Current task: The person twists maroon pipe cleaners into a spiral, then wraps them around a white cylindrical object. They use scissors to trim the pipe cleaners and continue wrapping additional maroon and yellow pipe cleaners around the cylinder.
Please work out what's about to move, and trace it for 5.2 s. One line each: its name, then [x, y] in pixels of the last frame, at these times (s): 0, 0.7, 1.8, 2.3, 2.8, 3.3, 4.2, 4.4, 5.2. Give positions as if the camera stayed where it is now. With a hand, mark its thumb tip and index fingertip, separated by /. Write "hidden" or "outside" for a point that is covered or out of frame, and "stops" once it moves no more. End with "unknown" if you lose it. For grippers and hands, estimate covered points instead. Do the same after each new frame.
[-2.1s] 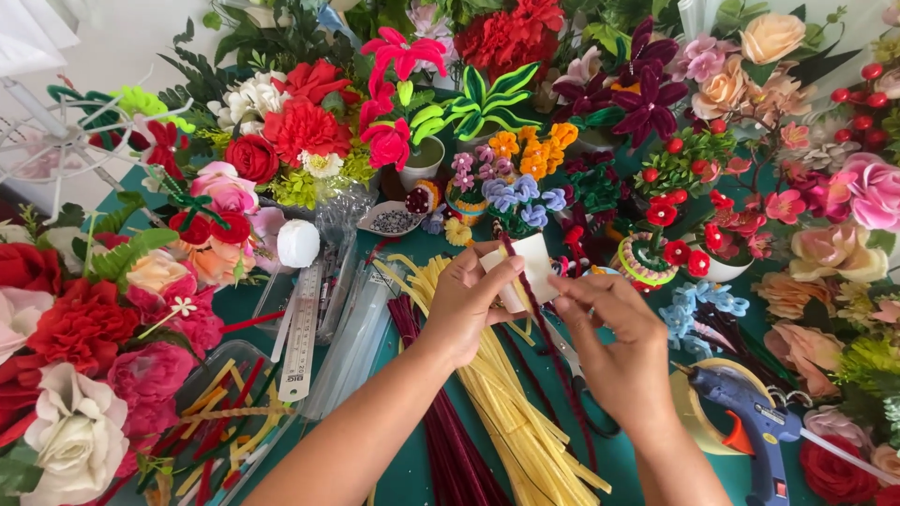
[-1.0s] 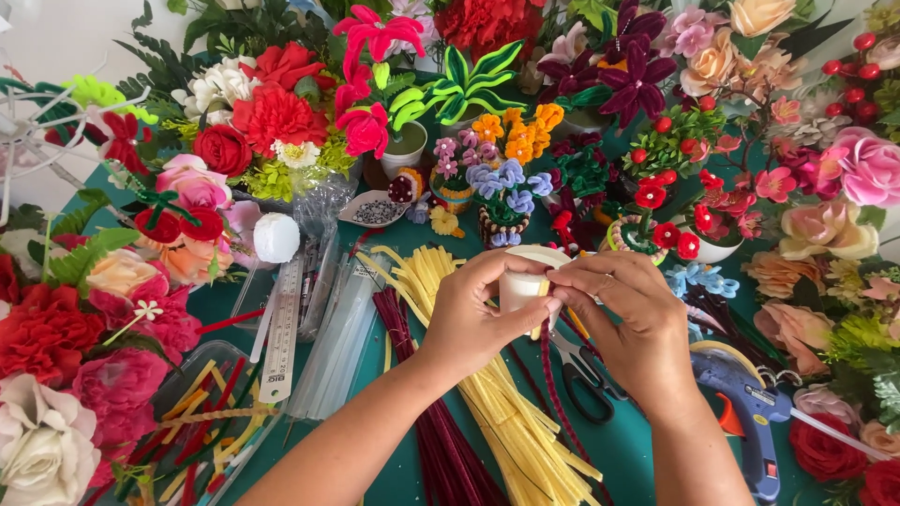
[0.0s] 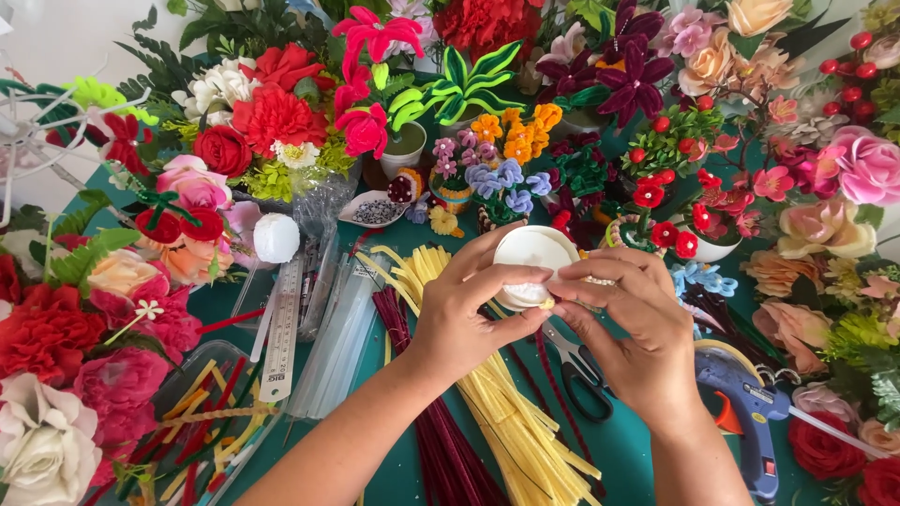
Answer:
white cylindrical cup: [533, 267] [533, 269] [539, 277] [517, 257] [512, 256] [513, 253] [508, 262] [507, 252] [517, 262]
long twisted maroon pipe cleaner: [560, 312] [556, 316] [564, 382] [559, 343] [532, 289] [537, 287] [553, 295] [553, 295] [525, 310]
left hand: [546, 305]/[539, 274] [541, 306]/[539, 279] [547, 315]/[545, 292] [518, 270]/[507, 250] [504, 257]/[499, 239] [501, 257]/[488, 238] [523, 275]/[475, 224] [543, 287]/[480, 227] [551, 310]/[491, 254]
right hand: [560, 310]/[554, 287] [558, 318]/[556, 298] [565, 319]/[559, 308] [554, 302]/[564, 276] [541, 306]/[534, 274] [538, 296]/[534, 279] [541, 299]/[549, 277] [536, 293]/[554, 280] [545, 308]/[556, 294]

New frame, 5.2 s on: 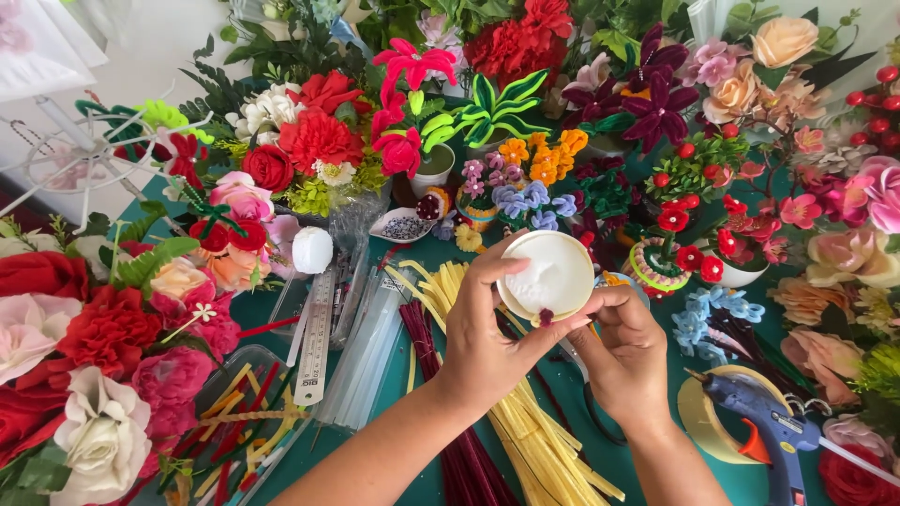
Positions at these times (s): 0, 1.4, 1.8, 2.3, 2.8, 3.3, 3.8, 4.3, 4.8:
white cylindrical cup: [546, 277] [453, 221] [429, 217] [373, 208] [445, 241] [460, 252] [463, 252] [464, 254] [457, 250]
long twisted maroon pipe cleaner: [551, 323] [515, 276] [504, 237] [439, 192] [515, 260] [529, 269] [529, 268] [530, 269] [514, 301]
black-handled scissors: [578, 365] [578, 365] [580, 368] [590, 407] [485, 338] [492, 338] [497, 339] [502, 342] [517, 330]
left hand: [578, 323]/[522, 268] [446, 217]/[441, 229] [418, 213]/[420, 210] [353, 210]/[349, 200] [438, 239]/[436, 237] [455, 249]/[453, 253] [457, 249]/[457, 251] [459, 250]/[457, 243] [450, 247]/[447, 240]
right hand: [569, 323]/[580, 310] [613, 419]/[615, 377] [618, 405]/[622, 384] [645, 459]/[623, 408] [510, 384]/[493, 334] [500, 368]/[488, 338] [492, 362]/[494, 360] [493, 363]/[494, 360] [503, 353]/[506, 360]

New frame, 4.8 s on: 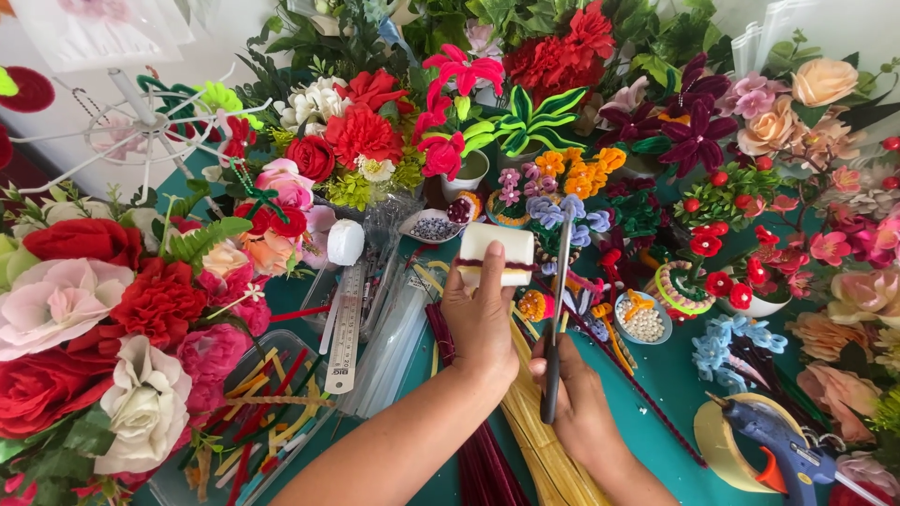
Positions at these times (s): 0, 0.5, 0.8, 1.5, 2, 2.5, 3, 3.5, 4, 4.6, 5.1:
white cylindrical cup: [496, 254] [461, 226] [486, 242] [519, 263] [527, 267] [532, 272] [546, 280] [566, 276] [579, 274] [580, 328] [526, 241]
long twisted maroon pipe cleaner: [575, 307] [551, 335] stops
short twisted maroon pipe cleaner piece: [496, 264] [461, 237] [486, 254] [521, 286] [527, 292] [529, 300] [537, 310] [554, 299] [578, 288] [591, 329] [513, 233]
black-handled scissors: [554, 337] [542, 371] [555, 382] stops
left hand: [492, 251]/[486, 244] [451, 225]/[441, 216] [481, 242]/[475, 237] [524, 277]/[499, 250] [532, 285]/[507, 256] [543, 295]/[509, 254] [562, 309]/[535, 273] [581, 305]/[557, 265] [564, 286]/[570, 246] [586, 314]/[595, 298] [498, 219]/[516, 218]
right hand: [532, 359]/[532, 367] [543, 403]/[571, 415] [577, 364]/[566, 334] [561, 326]/[563, 298] [564, 328]/[573, 303] [568, 319]/[574, 298] [582, 324]/[580, 305] [590, 322]/[579, 303] [606, 319]/[598, 309] [590, 373]/[607, 293] [616, 334]/[604, 323]

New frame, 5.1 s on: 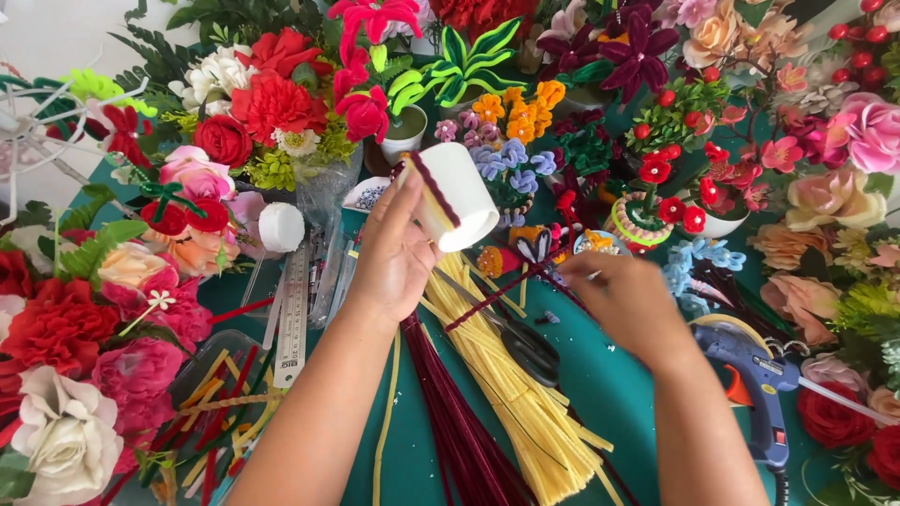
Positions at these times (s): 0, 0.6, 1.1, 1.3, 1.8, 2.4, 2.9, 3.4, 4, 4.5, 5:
white cylindrical cup: [450, 195] [442, 190] [444, 195] [461, 212] [500, 267] [480, 256] [510, 280] [510, 279] [506, 234] stops
short twisted maroon pipe cleaner piece: [435, 190] [427, 186] [431, 190] [439, 211] [479, 266] [459, 256] [492, 281] [494, 281] [514, 241] stops
short yellow pipe cleaner: [499, 294] [497, 292] [529, 274] [572, 218] [560, 253] [561, 257] [550, 232] [553, 240] [538, 239] [527, 254] [525, 259]
left hand: [413, 176]/[437, 172] [400, 175]/[421, 162] [418, 186]/[424, 169] [431, 209]/[449, 185] [482, 252]/[520, 217] [461, 249]/[500, 200] [495, 271]/[533, 215] [500, 277]/[530, 217] [505, 237]/[506, 199] [513, 246]/[515, 220] [517, 251]/[510, 214]
right hand: [571, 277]/[558, 268] [531, 311]/[521, 301] [591, 287]/[578, 280] [608, 258]/[598, 257] [560, 271]/[555, 256] [597, 249]/[588, 273] [555, 258]/[553, 252] [547, 267]/[559, 227] [554, 273]/[556, 246] [542, 277]/[539, 248] [542, 282]/[532, 251]

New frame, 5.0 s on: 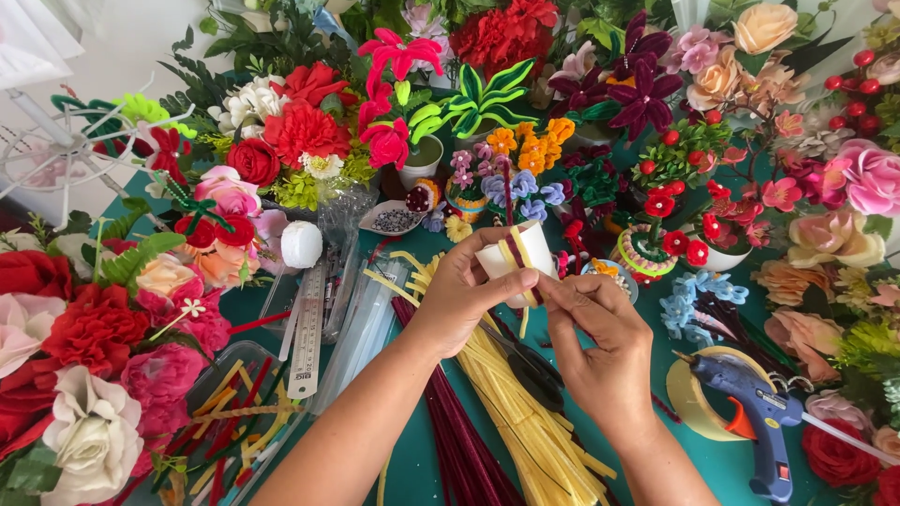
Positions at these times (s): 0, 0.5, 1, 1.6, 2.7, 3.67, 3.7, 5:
white cylindrical cup: [519, 264] [528, 283] [541, 310] [541, 300] [542, 303] [515, 256] stops
short twisted maroon pipe cleaner piece: [523, 268] [532, 286] [554, 310] [556, 310] hidden [515, 259] [515, 259] [517, 268]
short yellow pipe cleaner: [540, 282] [546, 314] [562, 343] [553, 350] [565, 334] [543, 285] stops
left hand: [528, 276]/[521, 241] [541, 292]/[533, 266] [561, 325]/[555, 293] [564, 329]/[561, 296] [558, 351]/[558, 316] [524, 272]/[513, 224] [524, 271]/[513, 230] [511, 247]/[516, 215]
right hand: [551, 307]/[542, 276] [575, 302]/[570, 275] [568, 309]/[568, 289] [572, 323]/[569, 293] [573, 339]/[566, 326] [546, 304]/[539, 280] [546, 304]/[539, 280] [555, 292]/[548, 280]

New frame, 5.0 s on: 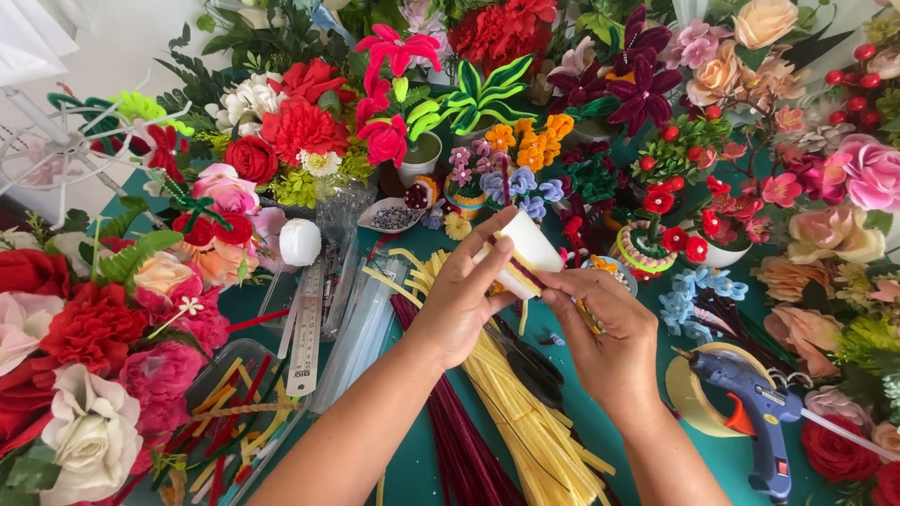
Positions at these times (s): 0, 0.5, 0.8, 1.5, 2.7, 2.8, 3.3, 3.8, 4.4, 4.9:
white cylindrical cup: [519, 254] [488, 224] [422, 193] [383, 201] [417, 221] [412, 219] [443, 228] stops
short twisted maroon pipe cleaner piece: [516, 266] [484, 241] [416, 208] [384, 211] [420, 233] [413, 231] [445, 244] stops
black-handled scissors: [517, 351] [517, 351] [512, 349] [518, 307] [488, 329] [486, 324] [498, 317] stops
short yellow pipe cleaner: [547, 284] [517, 251] [453, 207] [417, 194] [449, 218] [444, 216] [476, 232] stops
left hand: [509, 245]/[514, 212] [479, 227]/[485, 214] [404, 192]/[407, 173] [370, 207]/[365, 192] [412, 229]/[406, 217] [402, 225]/[398, 223] [440, 237]/[431, 220] stops
right hand: [554, 290]/[547, 278] [582, 291]/[576, 276] [546, 386]/[544, 375] [539, 351]/[501, 327] [493, 367]/[473, 340] [491, 365]/[476, 347] [496, 352]/[473, 318] [496, 341]/[480, 334] [496, 338]/[481, 333] [492, 337]/[489, 344]

